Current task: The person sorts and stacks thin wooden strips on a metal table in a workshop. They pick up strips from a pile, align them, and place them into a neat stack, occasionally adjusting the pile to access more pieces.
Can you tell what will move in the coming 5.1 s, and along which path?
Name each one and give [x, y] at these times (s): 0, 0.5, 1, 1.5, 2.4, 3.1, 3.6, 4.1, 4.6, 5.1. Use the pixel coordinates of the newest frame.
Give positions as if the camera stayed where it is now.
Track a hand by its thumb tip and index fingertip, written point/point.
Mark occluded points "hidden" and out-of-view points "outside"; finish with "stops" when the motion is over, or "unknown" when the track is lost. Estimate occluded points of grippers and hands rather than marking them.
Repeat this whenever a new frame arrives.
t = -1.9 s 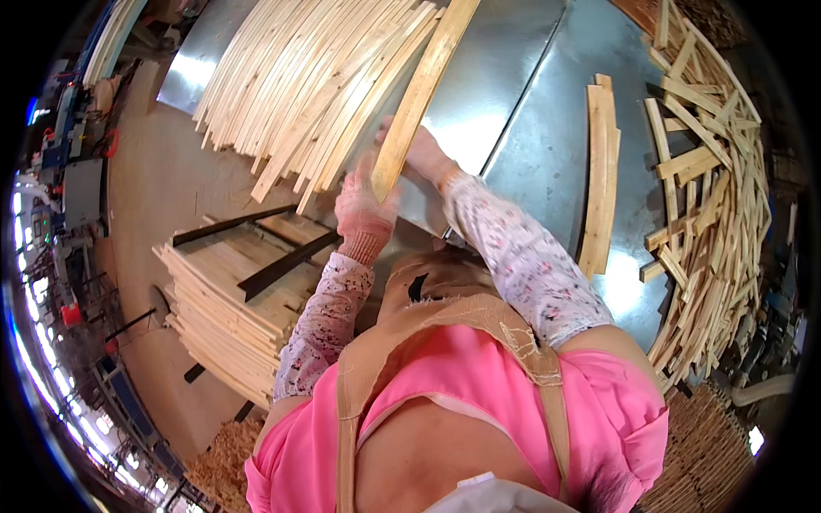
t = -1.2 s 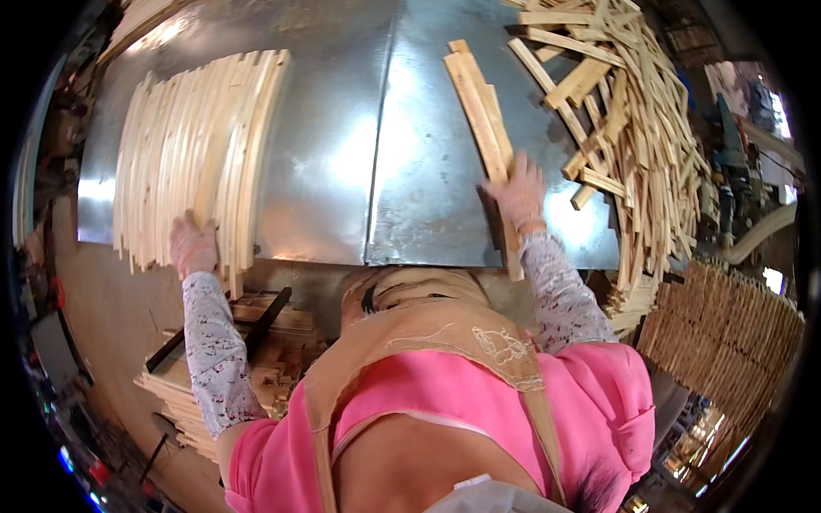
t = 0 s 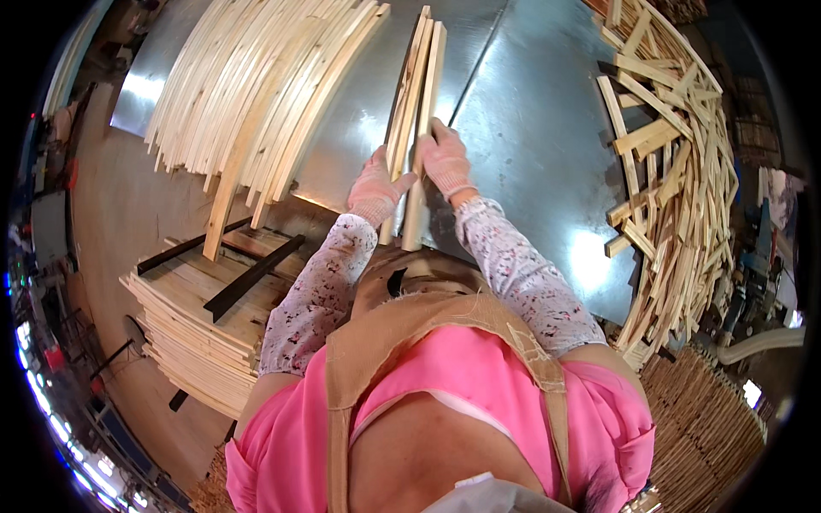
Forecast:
small bunch of wooden strips: [405, 115] [311, 109] [314, 100] hidden hidden hidden hidden hidden hidden hidden
flat wooden strip: [427, 122] [335, 97] [368, 103] [267, 84] hidden hidden hidden hidden hidden hidden
pale wooden strip: hidden hidden hidden hidden [593, 131] [578, 157] [571, 175] [532, 203] [516, 199] [353, 126]
thin wooden strip: hidden hidden hidden hidden [652, 136] [607, 159] [583, 175] [538, 206] [522, 201] [364, 125]
pair of wooden strips: hidden hidden hidden hidden [680, 174] [680, 172] [622, 195] [568, 212] [551, 220] [381, 118]
thick bunch of wooden strips: hidden hidden hidden [662, 113] [662, 113] [662, 113] [662, 113] [598, 126] [604, 194] [396, 104]
left hand: [405, 175]/[378, 148] [313, 165]/[324, 156] [349, 142]/[340, 110] [253, 137]/[227, 125] [584, 181]/[578, 183] [570, 211]/[560, 194] [540, 225]/[533, 193] [508, 260]/[510, 242] [493, 283]/[494, 240] [377, 194]/[337, 168]
right hand: [429, 137]/[443, 123] [324, 125]/[345, 104] [379, 122]/[370, 106] [507, 135]/[513, 114] [604, 142]/[606, 141] [647, 179]/[660, 184] [564, 233]/[589, 226] [625, 151]/[633, 130] [583, 215]/[566, 224] [379, 146]/[390, 150]

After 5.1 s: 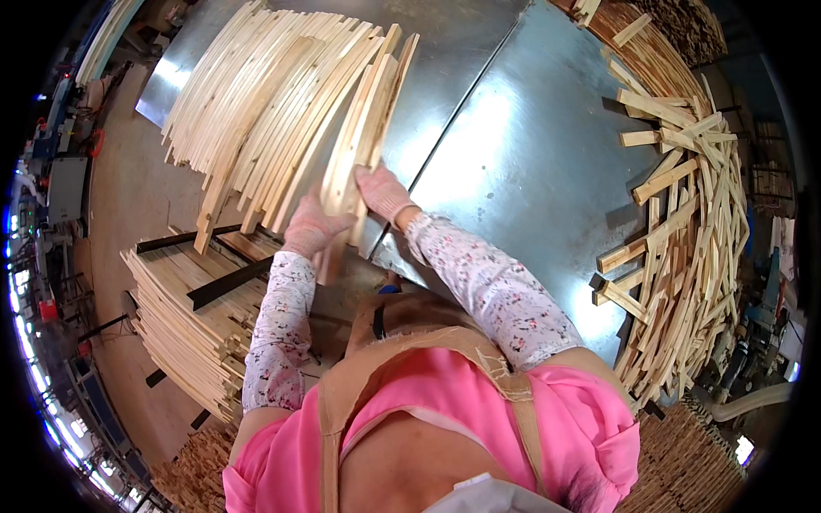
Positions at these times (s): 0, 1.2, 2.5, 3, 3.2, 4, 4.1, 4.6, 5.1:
knotted wooden strip: hidden hidden [429, 131] [343, 128] [263, 192] [296, 102] [299, 96] [289, 131] [289, 131]
pair of pale wooden strips: hidden [686, 224] [470, 165] [310, 151] [310, 151] hidden hidden hidden hidden
stacked pair of wooden strips: [626, 301] [626, 301] [626, 301] [626, 301] [626, 301] [626, 301] [626, 301] [617, 308] [623, 320]
left hand: [354, 215]/[323, 186] [507, 199]/[502, 163] [406, 260]/[392, 233] [398, 256]/[372, 209] [331, 195]/[329, 158] [269, 151]/[257, 121] [271, 151]/[255, 119] [584, 295]/[581, 269] [572, 316]/[566, 294]
right hand: [363, 169]/[378, 174] [669, 215]/[679, 221] [430, 211]/[450, 197] [359, 151]/[356, 150] [356, 186]/[353, 160] [554, 293]/[561, 287] [585, 301]/[590, 299] [576, 303]/[580, 295] [679, 339]/[679, 345]

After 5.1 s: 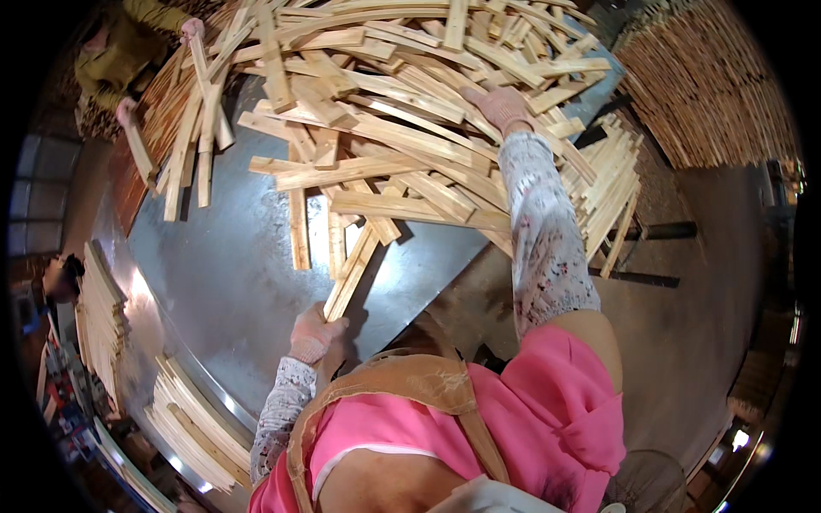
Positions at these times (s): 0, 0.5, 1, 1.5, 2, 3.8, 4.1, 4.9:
stacked pair of wooden strips: [351, 269] [286, 334] [267, 360] [245, 411] [259, 412] hidden hidden hidden
bunch of loose wooden strips: [417, 115] [333, 187] [284, 253] [220, 304] [228, 348] hidden hidden hidden
long wooden strip: hidden hidden hidden hidden [254, 388] [223, 434] [221, 445] [214, 453]
flat wooden strip: hidden hidden hidden [221, 293] [258, 286] [253, 388] [253, 388] [247, 384]
left hand: [345, 322]/[331, 313] [304, 398]/[291, 391] [302, 387]/[292, 386] [289, 440]/[281, 438] [309, 458]/[304, 459] [242, 451]/[238, 449] [240, 455]/[225, 457] [227, 454]/[211, 452]
right hand: [465, 96]/[490, 84] [362, 237]/[390, 206] [303, 307]/[331, 266] [266, 380]/[266, 372] [289, 364]/[297, 356] [194, 392]/[189, 373] [199, 305]/[212, 288] [242, 394]/[234, 375]

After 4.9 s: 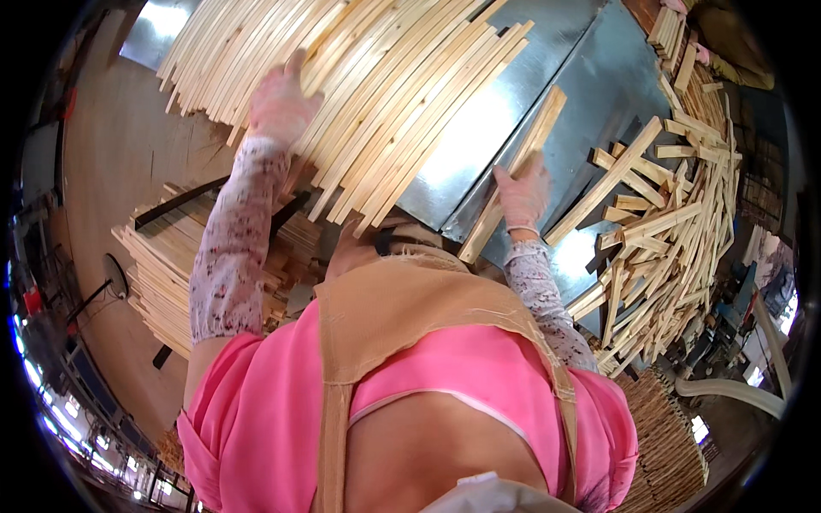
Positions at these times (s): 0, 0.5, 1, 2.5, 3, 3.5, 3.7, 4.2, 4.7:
flat wooden strip: [516, 173] [445, 137] hidden hidden hidden hidden hidden hidden hidden
aligned bundle of wooden strips: [430, 122] [414, 128] [454, 121] [464, 134] [432, 105] [450, 102] [450, 102] hidden hidden
pale wooden strip: hidden hidden hidden [441, 92] [349, 43] [367, 69] [367, 69] hidden hidden
straight wooden strip: [605, 180] [605, 180] [605, 180] [605, 180] [605, 180] [589, 171] [535, 143] [508, 106] [471, 98]
tan wooden strip: hidden hidden hidden hidden [643, 192] [643, 192] [643, 192] [615, 192] hidden
left hand: [318, 97]/[297, 54] [311, 213]/[304, 207] [389, 205]/[377, 198] [381, 120]/[376, 86] [319, 97]/[315, 55] [439, 130]/[427, 97] [521, 175]/[509, 156] [461, 168]/[444, 151] [429, 160]/[427, 118]
right hand: [504, 165]/[532, 158] [454, 125]/[474, 121] [487, 122]/[504, 117] [514, 120]/[529, 83] [449, 149]/[470, 133] [539, 200]/[548, 200] [503, 195]/[506, 185] [555, 175]/[555, 176] [585, 210]/[593, 203]

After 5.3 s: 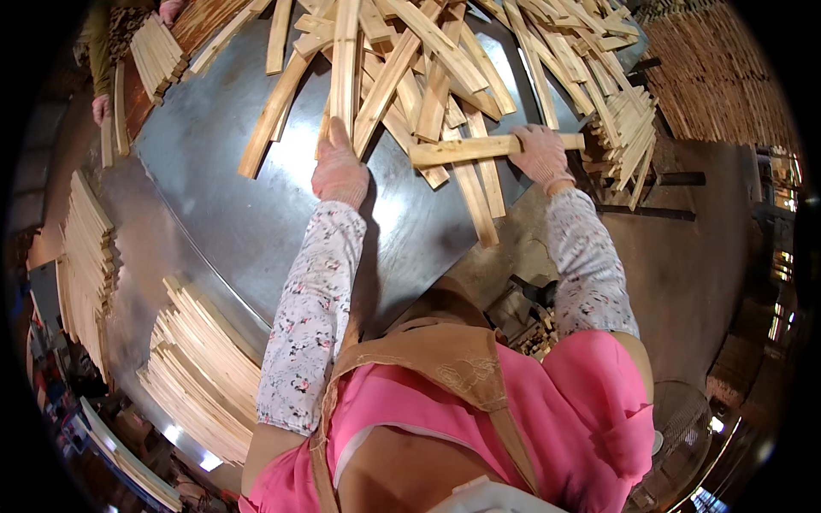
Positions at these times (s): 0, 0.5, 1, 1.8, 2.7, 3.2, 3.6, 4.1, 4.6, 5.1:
bunch of pale wooden strips: [343, 71] [268, 252] [250, 332] [242, 313] [257, 289] [278, 219] [283, 217] [285, 233] stops
golden wooden strip: [494, 146] [392, 179] [267, 305] [252, 288] [270, 282] [257, 321] [257, 321] [260, 322] [260, 312] [228, 385]
pale flat wooden strip: hidden hidden hidden hidden hidden hidden [236, 351] [237, 378] [216, 416] [213, 412]
left hand: [362, 163]/[333, 123] [328, 342]/[321, 320] [326, 369]/[324, 360] [317, 353]/[315, 335] [320, 328]/[332, 318] [341, 355]/[321, 343] [302, 383]/[280, 373] [280, 398]/[266, 389] [264, 416]/[239, 426] [263, 417]/[240, 427]
right hand: [517, 151]/[517, 131] [395, 216]/[394, 192] [274, 312]/[271, 288] [259, 316]/[265, 301] [277, 305]/[279, 282] [334, 239]/[325, 204] [335, 237]/[326, 201] [268, 336]/[245, 302] [246, 326]/[246, 297] [236, 409]/[229, 383]

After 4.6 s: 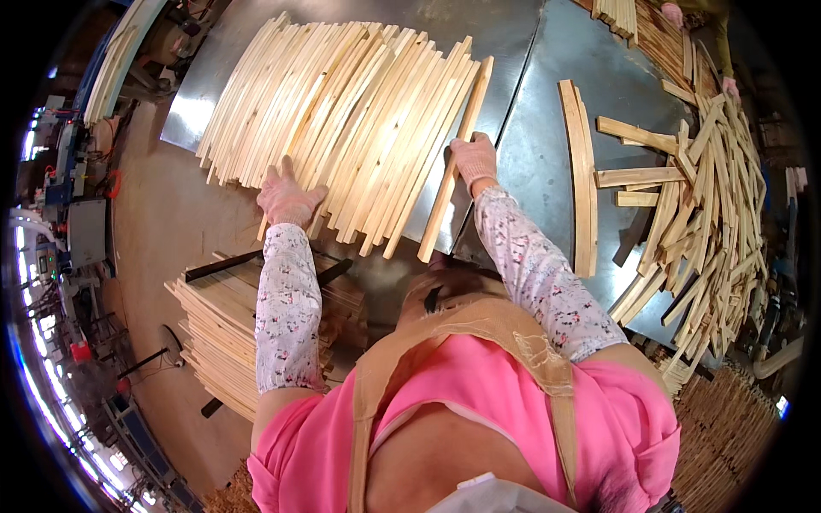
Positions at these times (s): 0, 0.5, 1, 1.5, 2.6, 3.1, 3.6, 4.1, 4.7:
bunch of pale wooden strips: [582, 173] [582, 173] [579, 169] [706, 296] [650, 404] hidden hidden hidden hidden
golden wooden strip: [458, 154] [346, 135] hidden hidden hidden hidden hidden hidden hidden
bunch of wide wooden strips: hidden hidden hidden hidden hidden [657, 233] [611, 233] [547, 223] [564, 177]
narrow wooden strip: hidden hidden hidden hidden [699, 211] [699, 211] [701, 180] [639, 150] [588, 153]
left hand: [321, 192]/[282, 163] [319, 191]/[280, 165] [471, 170]/[453, 151] [699, 316]/[698, 296] [652, 362]/[651, 347] [665, 245]/[669, 210] [552, 298]/[556, 245] [515, 300]/[537, 291] [571, 221]/[559, 204]
right hand: [454, 143]/[477, 136] [335, 153]/[356, 136] [574, 241]/[596, 225] [664, 345]/[670, 326] [641, 392]/[638, 398] [665, 320]/[672, 306] [682, 234]/[692, 219] [678, 209]/[681, 195] [580, 172]/[570, 164]

